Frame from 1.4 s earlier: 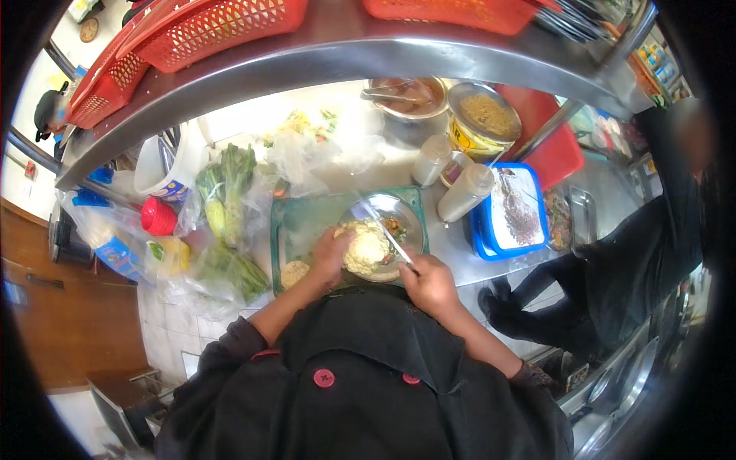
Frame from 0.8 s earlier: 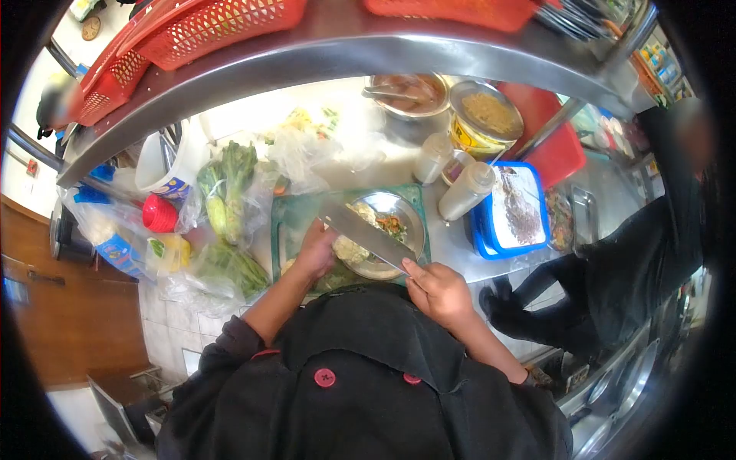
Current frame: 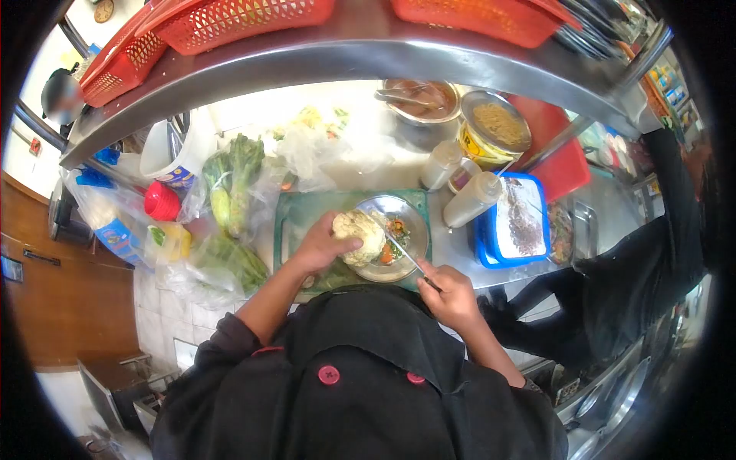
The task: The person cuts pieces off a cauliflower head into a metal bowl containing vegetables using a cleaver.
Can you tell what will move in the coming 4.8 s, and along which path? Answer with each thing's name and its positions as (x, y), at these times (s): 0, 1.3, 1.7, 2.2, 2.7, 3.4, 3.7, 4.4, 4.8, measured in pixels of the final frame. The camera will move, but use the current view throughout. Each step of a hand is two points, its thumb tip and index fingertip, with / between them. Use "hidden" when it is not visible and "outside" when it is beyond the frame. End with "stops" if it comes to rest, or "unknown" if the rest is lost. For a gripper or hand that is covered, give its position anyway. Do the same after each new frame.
cauliflower head: (360, 238) (364, 245) (361, 236) (356, 218) (356, 219) (352, 212) (357, 214) stops
steel cleaver with black handle: (400, 250) (393, 229) (397, 234) (409, 234) (404, 239) stops
left hand: (360, 237)/(352, 218) (367, 250)/(358, 231) (364, 248)/(352, 222) (349, 239)/(361, 221) (358, 219)/(346, 193) (350, 209)/(346, 195) (356, 207)/(350, 196) (353, 208)/(355, 209) (353, 206)/(355, 203)
right hand: (419, 281)/(418, 259) (414, 268)/(413, 248) (419, 278)/(419, 257) (432, 269)/(430, 254) (432, 271)/(430, 265) (440, 275)/(439, 276) (443, 273)/(445, 276) (444, 274)/(451, 272) (443, 272)/(449, 271)

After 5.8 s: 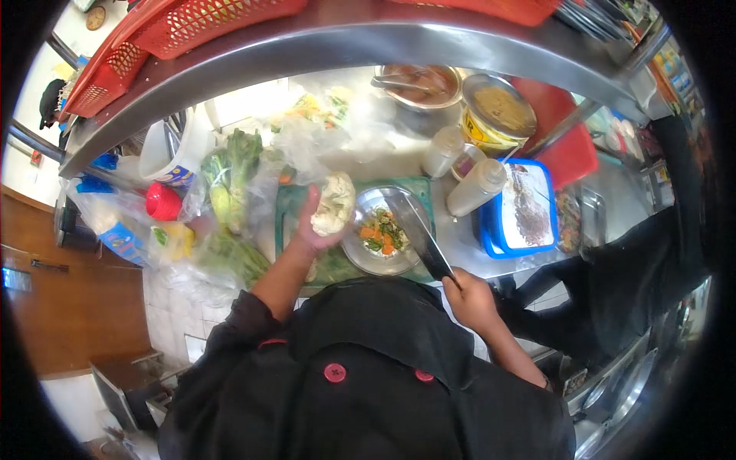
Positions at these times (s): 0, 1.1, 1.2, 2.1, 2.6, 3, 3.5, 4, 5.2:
cauliflower head: (333, 205) (342, 184) (343, 181) (353, 174) (348, 176) (359, 179) (354, 183) (348, 207) (338, 187)
steel cleaver with black handle: (419, 237) (370, 224) (368, 221) (380, 222) (376, 226) (377, 218) (373, 223) (415, 200) (373, 227)
left hand: (311, 180)/(341, 181) (324, 188)/(355, 185) (321, 187)/(356, 184) (323, 174)/(362, 176) (333, 173)/(366, 173) (339, 181)/(367, 176) (339, 183)/(367, 182) (335, 185)/(370, 192) (326, 185)/(355, 178)
right hand: (445, 280)/(445, 275) (416, 273)/(415, 246) (415, 272)/(414, 246) (422, 272)/(422, 250) (421, 273)/(419, 251) (418, 269)/(417, 246) (417, 274)/(415, 249) (430, 256)/(426, 249) (420, 278)/(418, 254)

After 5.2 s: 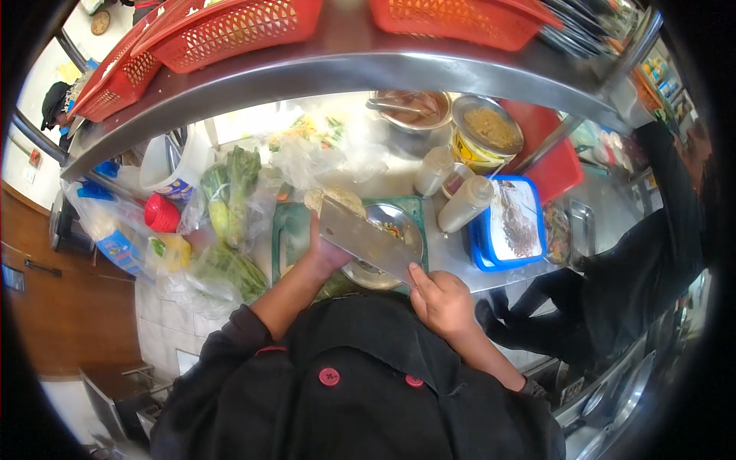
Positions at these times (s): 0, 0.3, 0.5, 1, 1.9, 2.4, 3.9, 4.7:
cauliflower head: (335, 204) (340, 204) (353, 229) (339, 217) (353, 192) (360, 190) (347, 241) (337, 251)
steel cleaver with black handle: (368, 240) (368, 237) (372, 220) (394, 228) (402, 242) (385, 224) (395, 249) (382, 254)
left hand: (323, 201)/(351, 195) (324, 202)/(357, 204) (336, 208)/(367, 213) (327, 199)/(358, 200) (334, 192)/(355, 191) (347, 212)/(354, 204) (343, 243)/(355, 230) (345, 254)/(350, 241)
right hand: (413, 289)/(411, 265) (411, 286)/(409, 263) (407, 274)/(409, 251) (422, 281)/(425, 262) (417, 280)/(421, 261) (411, 276)/(415, 255) (414, 295)/(413, 282) (418, 296)/(419, 277)

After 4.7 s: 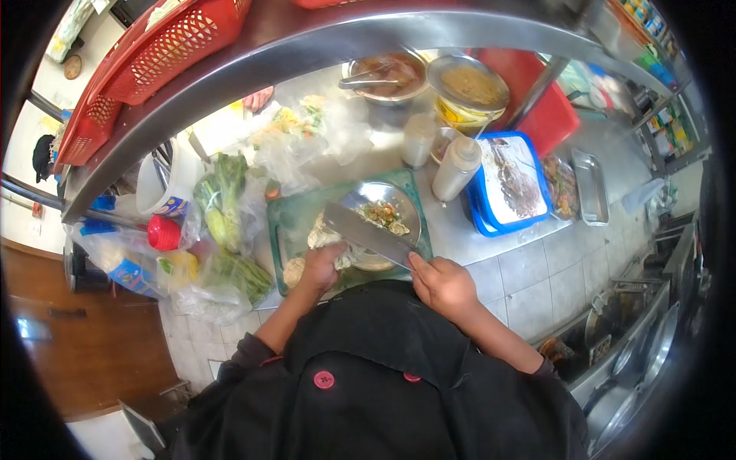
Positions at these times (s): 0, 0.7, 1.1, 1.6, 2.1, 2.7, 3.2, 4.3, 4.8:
cauliflower head: (330, 238) (348, 246) (314, 247) (330, 230) (334, 227) (347, 231) (335, 231) (333, 222) (335, 231)
steel cleaver with black handle: (370, 236) (370, 232) (403, 231) (404, 204) (405, 196) (402, 193) (402, 193) (357, 220) (351, 230)
left hand: (338, 240)/(343, 226) (354, 246)/(351, 229) (299, 256)/(318, 220) (328, 239)/(323, 213) (331, 221)/(331, 210) (348, 232)/(332, 222) (330, 230)/(332, 210) (331, 224)/(320, 205) (334, 225)/(327, 215)
right hand: (415, 274)/(413, 254) (408, 267)/(405, 249) (423, 263)/(424, 246) (427, 242)/(429, 227) (423, 229)/(425, 213) (367, 237)/(362, 224) (384, 224)/(377, 215) (411, 265)/(412, 245) (403, 269)/(403, 250)

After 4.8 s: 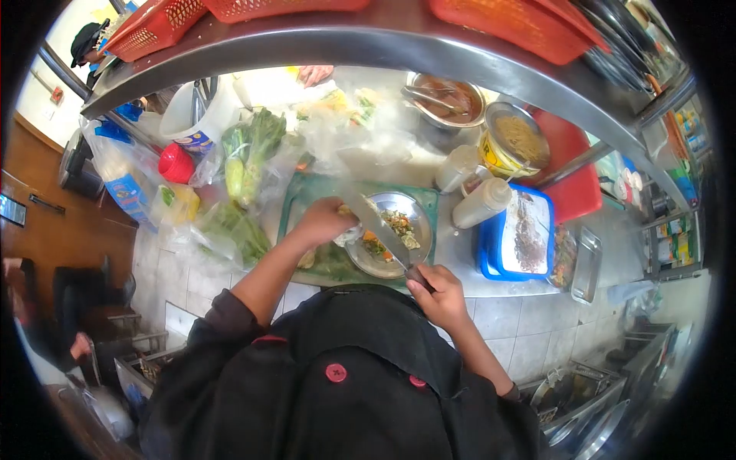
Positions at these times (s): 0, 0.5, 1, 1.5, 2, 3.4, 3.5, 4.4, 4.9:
cauliflower head: (351, 223) (365, 219) (364, 231) (363, 242) (314, 206) stops
steel cleaver with black handle: (377, 228) (372, 229) (377, 232) (398, 215) (434, 222) (432, 219) (434, 219) (434, 226) (419, 220)
left hand: (358, 218)/(352, 206) (366, 227)/(364, 212) (370, 234)/(358, 219) (360, 245)/(343, 231) (302, 201)/(298, 199) (296, 345)/(293, 341) (298, 345)/(296, 337) stops
right hand: (410, 281)/(416, 263) (405, 283)/(414, 264) (409, 283)/(417, 264) (417, 264)/(418, 249) (441, 269)/(450, 259) (437, 257)/(448, 250) (441, 258)/(451, 252) (454, 250)/(459, 252) (423, 242)/(426, 241)

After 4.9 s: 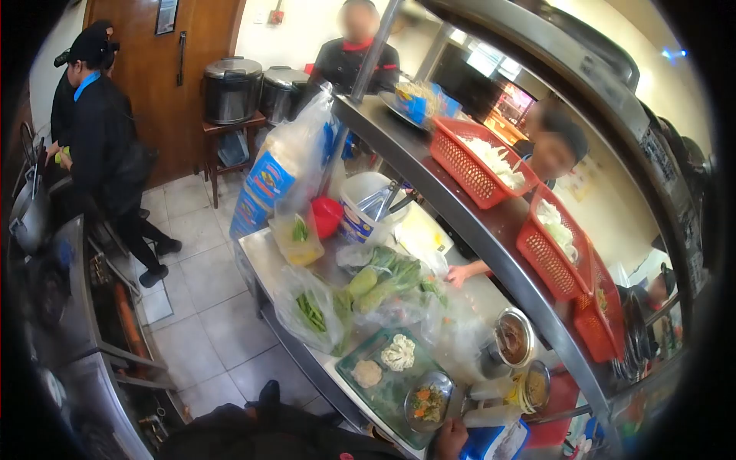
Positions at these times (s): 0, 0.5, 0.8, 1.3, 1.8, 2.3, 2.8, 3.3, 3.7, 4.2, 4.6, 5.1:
left hand: (267, 420)/(271, 411) (266, 420)/(269, 411) (266, 418)/(270, 408) (272, 419)/(276, 408) (256, 407)/(258, 399) (209, 288)/(210, 291) (187, 181)/(185, 178) (226, 142)/(225, 141) (241, 143)/(237, 138) (268, 168)/(266, 160) (368, 322)/(371, 315) (404, 351)/(412, 333)
right hand: (448, 419)/(448, 420) (443, 412)/(439, 416) (439, 410)/(434, 412) (426, 411)/(421, 414) (417, 415)/(415, 411) (406, 409)/(403, 406) (410, 422)/(408, 417) (430, 434)/(428, 431) (446, 448)/(442, 446) (443, 452)/(452, 450) (435, 445)/(452, 436) (431, 448)/(444, 442)

